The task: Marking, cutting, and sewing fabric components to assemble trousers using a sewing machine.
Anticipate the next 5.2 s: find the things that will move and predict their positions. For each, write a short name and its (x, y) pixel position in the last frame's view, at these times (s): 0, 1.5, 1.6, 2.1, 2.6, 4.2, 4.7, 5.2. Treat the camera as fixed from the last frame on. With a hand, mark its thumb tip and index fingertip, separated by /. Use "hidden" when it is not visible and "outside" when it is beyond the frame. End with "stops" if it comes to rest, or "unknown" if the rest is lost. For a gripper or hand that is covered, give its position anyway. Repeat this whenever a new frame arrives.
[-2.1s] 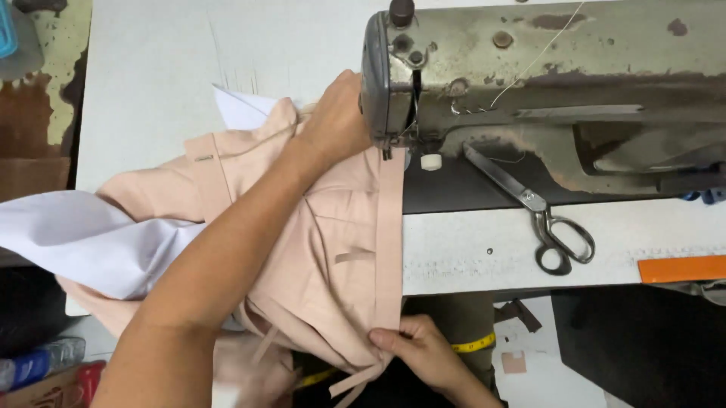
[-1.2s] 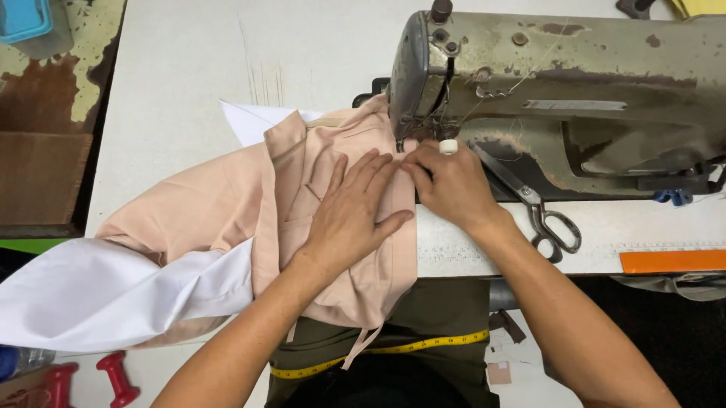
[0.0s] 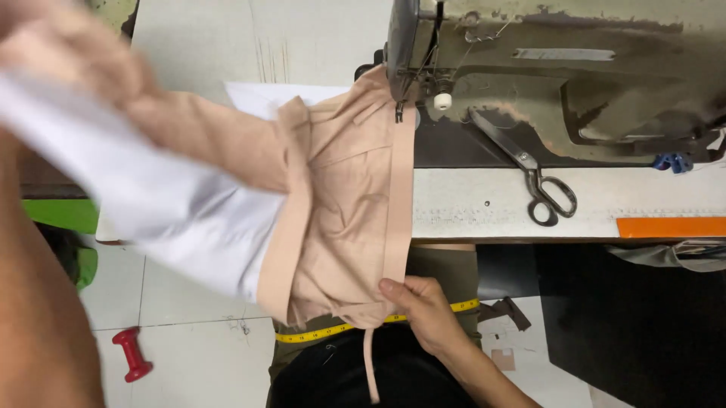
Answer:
peach trousers with white pocket lining: (312, 198) (326, 186) (320, 175) (316, 164) (316, 159) (325, 155) (324, 158) (332, 152)
right hand: (383, 286)/(376, 293) (411, 206)/(395, 189) (411, 194)/(400, 181) (402, 121)/(401, 118) (400, 144)/(400, 111) (661, 131)/(649, 119) unknown

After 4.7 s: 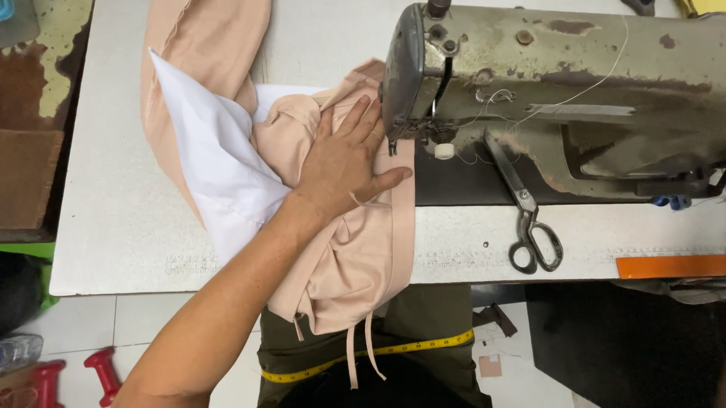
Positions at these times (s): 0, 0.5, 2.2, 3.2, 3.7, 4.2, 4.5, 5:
left hand: (408, 173)/(389, 113) (384, 189)/(373, 148) (191, 386)/(199, 358) (220, 326)/(237, 306) unknown

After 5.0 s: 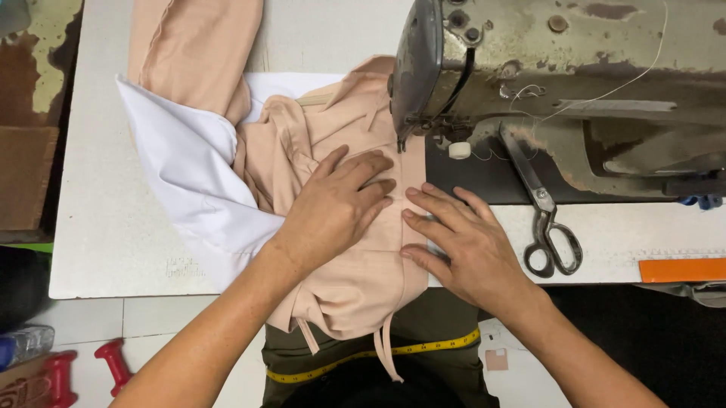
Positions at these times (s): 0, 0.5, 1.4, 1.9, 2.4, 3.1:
peach trousers with white pocket lining: (312, 198) (313, 186) (315, 168) (318, 153) (318, 151) (317, 163)
left hand: (391, 204)/(390, 188) (388, 186)/(390, 172) (390, 153)/(394, 136) (386, 142)/(394, 123) (388, 143)/(397, 124) (321, 144)/(317, 143)
right hand: (404, 253)/(403, 218) (404, 233)/(402, 201) (407, 200)/(403, 169) unknown

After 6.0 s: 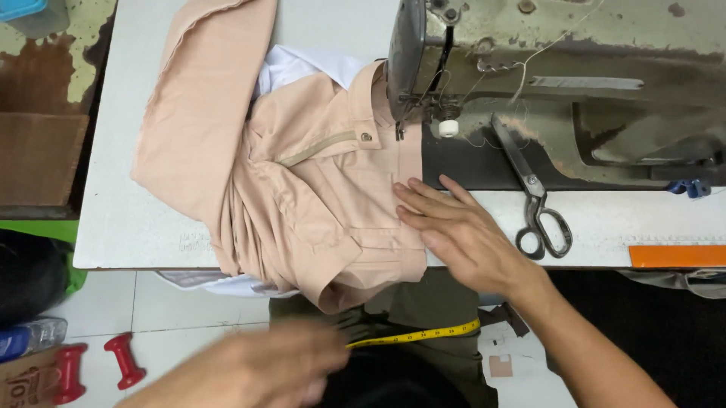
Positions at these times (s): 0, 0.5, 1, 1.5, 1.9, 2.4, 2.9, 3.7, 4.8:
peach trousers with white pocket lining: (301, 181) (308, 171) (307, 164) (303, 160) (306, 167) (298, 167) (299, 164) (303, 163) (308, 136)
left hand: (331, 352)/(368, 315) (401, 173)/(395, 127) (399, 155)/(395, 112) (398, 139)/(395, 97) (423, 280)/(418, 225) (421, 228)/(417, 229) (429, 214)/(424, 212) (398, 169)/(386, 123) (408, 160)/(393, 94)
right hand: (419, 237)/(394, 214) (402, 237)/(404, 196) (405, 218)/(407, 179) (404, 199)/(407, 161) (419, 208)/(397, 186) (409, 162)/(396, 163) (405, 176)/(404, 172) (407, 222)/(402, 181) (433, 206)/(421, 161)

